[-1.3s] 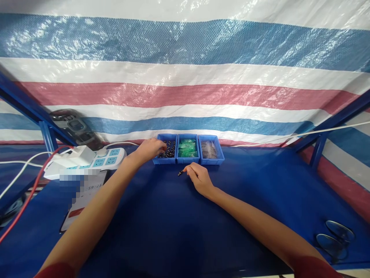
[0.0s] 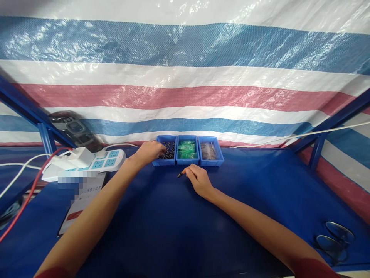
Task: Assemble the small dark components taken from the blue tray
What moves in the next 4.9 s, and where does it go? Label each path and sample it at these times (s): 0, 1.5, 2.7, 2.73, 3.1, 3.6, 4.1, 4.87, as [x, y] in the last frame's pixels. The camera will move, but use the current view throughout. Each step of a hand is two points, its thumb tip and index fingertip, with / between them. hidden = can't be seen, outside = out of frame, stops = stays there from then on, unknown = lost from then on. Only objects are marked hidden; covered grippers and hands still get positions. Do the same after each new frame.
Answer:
small dark component: [180, 175] [180, 175] [184, 170] [184, 170] [184, 170] [184, 168] [185, 169] [185, 172]
left hand: [162, 152]/[165, 153] [161, 152]/[166, 151] [181, 172]/[183, 169] [182, 172]/[182, 169] [181, 170]/[180, 171] [181, 171]/[182, 168] [178, 170]/[181, 167] [181, 172]/[180, 165]

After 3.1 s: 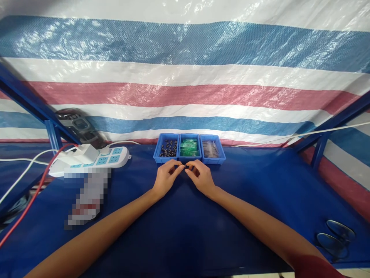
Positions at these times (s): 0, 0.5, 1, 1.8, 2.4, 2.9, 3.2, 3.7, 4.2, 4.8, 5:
right hand: [187, 170]/[186, 167] [189, 168]/[186, 168] [189, 167]/[185, 170] [186, 171]/[185, 170] [190, 168]/[188, 175] [190, 169]/[191, 179] [191, 168]/[192, 178] [192, 167]/[188, 172] [185, 174]/[184, 172] [189, 168]/[187, 169] [189, 167]/[187, 170]

